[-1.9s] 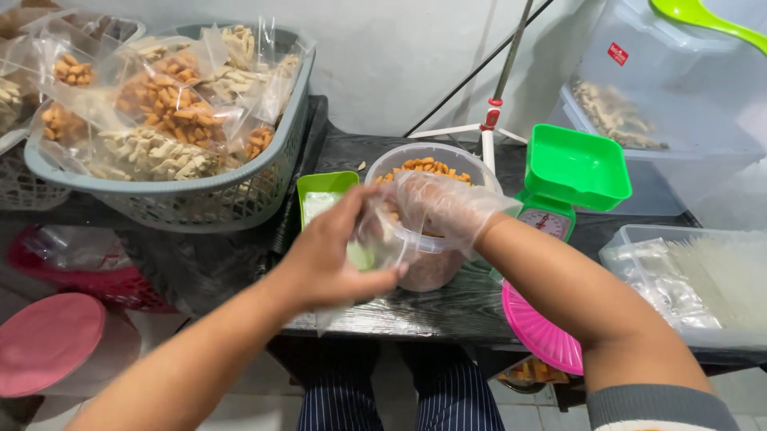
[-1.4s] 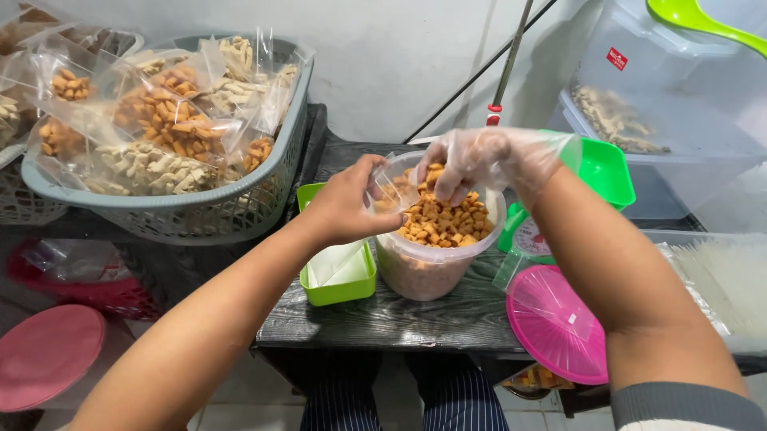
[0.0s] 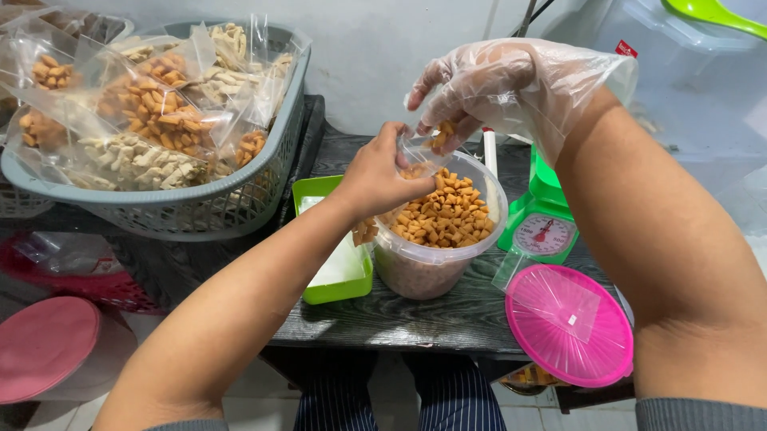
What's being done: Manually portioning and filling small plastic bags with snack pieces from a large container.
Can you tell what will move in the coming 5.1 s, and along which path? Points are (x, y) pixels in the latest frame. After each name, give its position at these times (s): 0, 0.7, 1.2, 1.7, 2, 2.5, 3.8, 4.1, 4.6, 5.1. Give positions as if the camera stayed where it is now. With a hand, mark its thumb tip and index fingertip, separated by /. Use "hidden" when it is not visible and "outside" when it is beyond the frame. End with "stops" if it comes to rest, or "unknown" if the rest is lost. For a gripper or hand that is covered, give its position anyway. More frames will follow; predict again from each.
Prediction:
small clear plastic bag: (393, 192) (393, 191) (388, 196) (378, 205) (372, 199) (397, 152) (421, 168) (422, 167) (424, 169) (407, 174)
handful of orange snack pieces: (443, 134) hidden hidden hidden hidden hidden (447, 111) (456, 116) hidden hidden
left hand: (435, 181)/(408, 131) (432, 177)/(406, 131) (430, 179)/(404, 131) (401, 151)/(386, 130) (408, 167)/(376, 116) (428, 126)/(388, 84) (459, 151)/(423, 115) (459, 152)/(420, 113) (462, 155)/(425, 116) (438, 154)/(403, 115)
right hand: (424, 126)/(413, 109) (432, 135)/(416, 110) (417, 128)/(415, 104) (438, 145)/(430, 124) (435, 259)/(401, 206) (430, 226)/(397, 204) (424, 103)/(427, 93) (430, 103)/(424, 92) (448, 109)/(425, 74) (435, 193)/(440, 177)

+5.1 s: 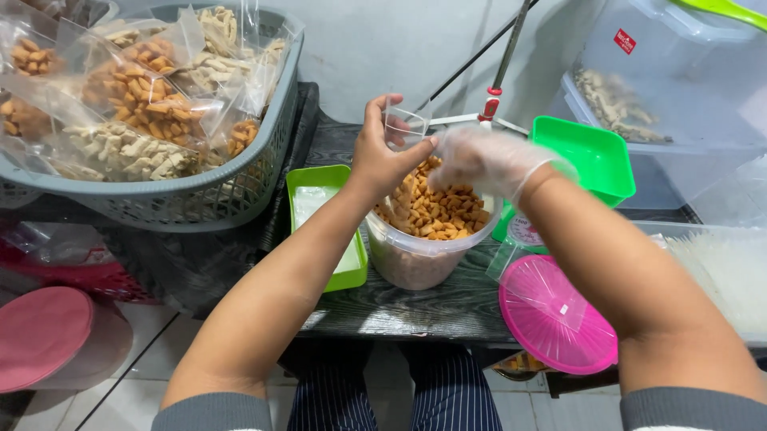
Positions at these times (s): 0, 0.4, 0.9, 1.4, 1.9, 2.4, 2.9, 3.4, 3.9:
handful of orange snack pieces: hidden hidden hidden (472, 86) (427, 73) hidden hidden hidden hidden
left hand: (433, 141)/(398, 101) (432, 151)/(394, 106) (432, 152)/(396, 108) (437, 152)/(405, 110) (442, 155)/(407, 112) (441, 152)/(408, 111) (440, 157)/(407, 115) (438, 158)/(404, 119) (436, 154)/(401, 114)
right hand: (430, 181)/(435, 165) (428, 210)/(414, 188) (421, 206)/(417, 201) (446, 94)/(444, 79) (419, 78)/(411, 72) (407, 77)/(430, 100) (381, 67)/(414, 92) (388, 73)/(405, 93) (396, 31)/(392, 46)

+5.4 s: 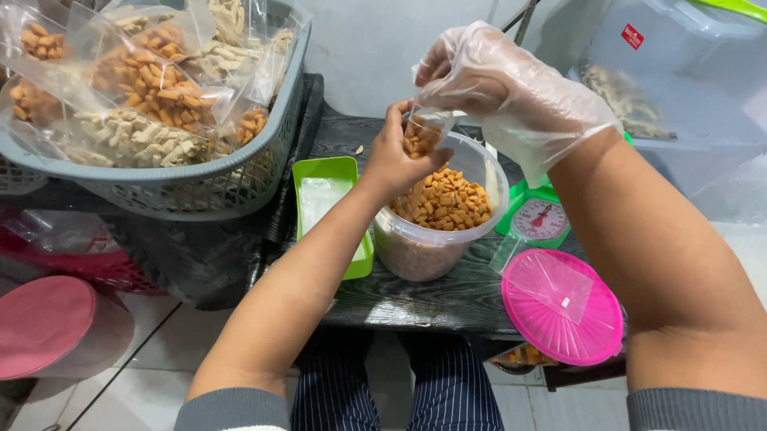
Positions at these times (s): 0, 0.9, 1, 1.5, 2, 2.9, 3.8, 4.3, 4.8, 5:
small clear plastic bag: (421, 141) (427, 118) (425, 117) (494, 105) (636, 135) (596, 148) (622, 115) (545, 253) (475, 310) (480, 311)
left hand: (452, 152)/(419, 106) (455, 155)/(410, 102) (455, 156)/(410, 103) (468, 182)/(409, 105) (380, 320)/(354, 279) (367, 376)/(358, 352) (363, 375)/(358, 354) (409, 374)/(407, 353) (469, 306)/(466, 291) (473, 301)/(474, 298)
right hand: (430, 102)/(421, 87) (441, 53)/(454, 78) (434, 59)/(458, 75) (545, 31)/(552, 54) (732, 106)/(711, 111) (682, 154)/(688, 156) (706, 77)/(681, 97) (598, 216)/(593, 225) (483, 295)/(487, 290) (494, 292)/(501, 279)

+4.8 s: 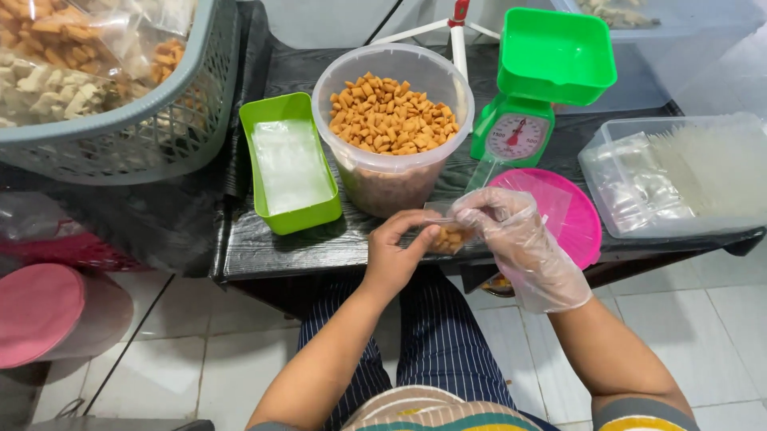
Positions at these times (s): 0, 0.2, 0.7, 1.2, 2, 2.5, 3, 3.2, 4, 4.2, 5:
small clear plastic bag: (447, 232) (452, 232) (442, 256) (410, 274) outside outside outside hidden hidden hidden hidden
small clear plastic bag: (533, 201) (533, 201) (533, 201) (533, 201) (533, 201) (533, 201) (533, 201) (533, 201) (522, 188) (532, 184) (382, 298)
left hand: (439, 228)/(435, 214) (443, 223)/(444, 220) (436, 241)/(437, 242) (402, 256)/(404, 260) (238, 296)/(248, 285) (264, 293)/(268, 286) (262, 293)/(268, 284) (278, 298)/(285, 289) (343, 315)/(350, 306) (334, 317)/(339, 308) (416, 314)/(355, 248)
right hand: (451, 215)/(454, 209) (462, 210)/(469, 196) (446, 245)/(444, 245) (412, 256)/(427, 259) outside outside outside outside (461, 189)/(478, 166) (490, 160)/(486, 152) (399, 311)/(391, 300)

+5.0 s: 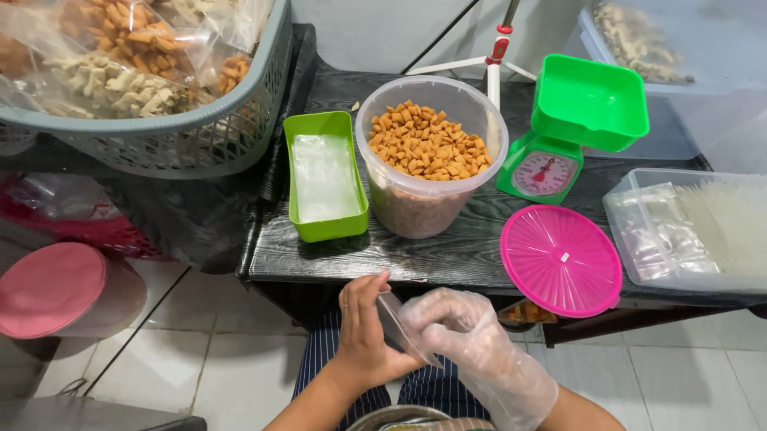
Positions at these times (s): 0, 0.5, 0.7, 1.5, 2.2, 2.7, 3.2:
small clear plastic bag: (405, 327) (403, 309) (404, 307) (417, 306) (404, 299) (349, 241) (336, 160)
left hand: (436, 347)/(385, 275) (420, 325)/(399, 268) (421, 321)/(407, 268) (398, 300)/(391, 268) (428, 308)/(408, 269) (378, 268)/(354, 205) (375, 168)/(351, 112)
right hand: (424, 344)/(417, 331) (421, 306)/(406, 298) (419, 305)/(409, 292) (444, 297)/(470, 302) (413, 291)/(419, 290) (425, 178)/(412, 111) (410, 189)/(401, 156)

